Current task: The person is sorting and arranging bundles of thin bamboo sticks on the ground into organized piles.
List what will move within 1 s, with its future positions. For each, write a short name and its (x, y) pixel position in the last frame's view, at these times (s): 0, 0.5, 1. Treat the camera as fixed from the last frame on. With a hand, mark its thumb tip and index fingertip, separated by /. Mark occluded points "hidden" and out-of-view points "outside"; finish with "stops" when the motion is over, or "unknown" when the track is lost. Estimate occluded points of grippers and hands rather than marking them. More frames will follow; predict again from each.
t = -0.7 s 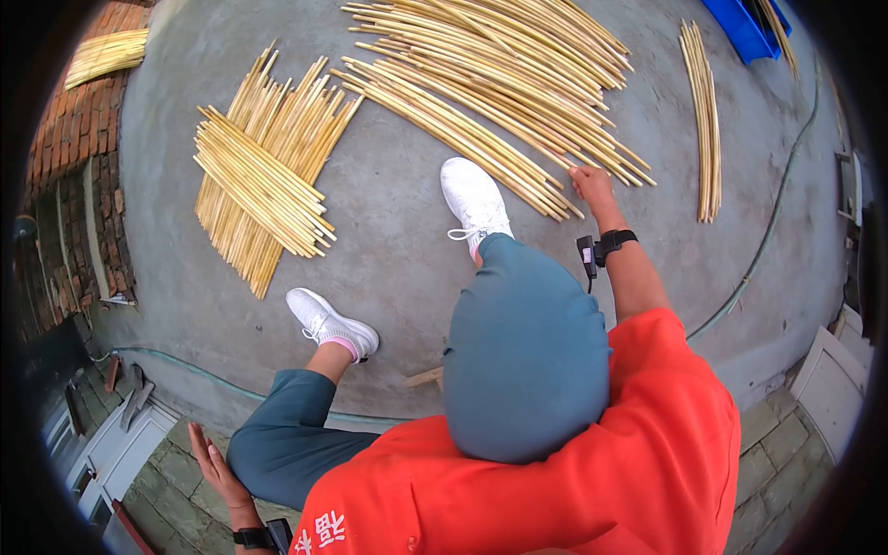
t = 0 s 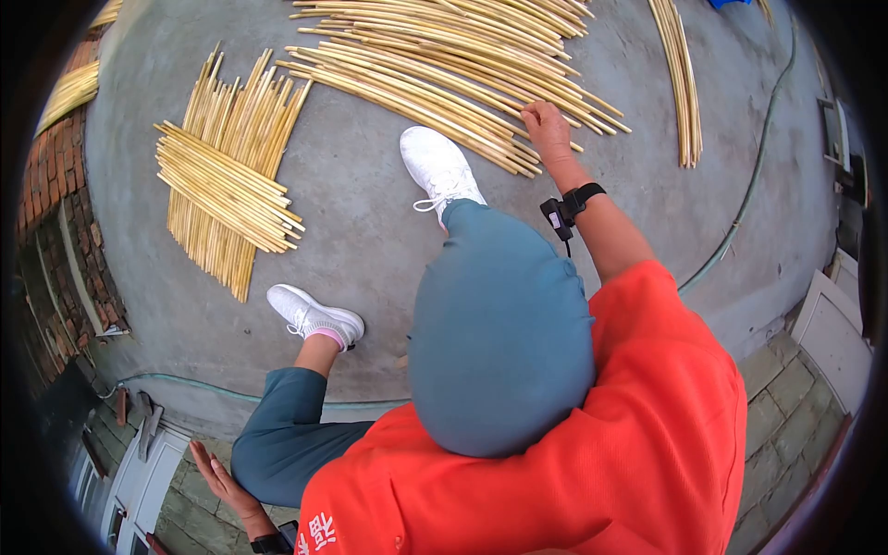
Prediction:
right hand: (525, 108)/(529, 106) (494, 110)/(496, 109) (494, 111)/(493, 110)

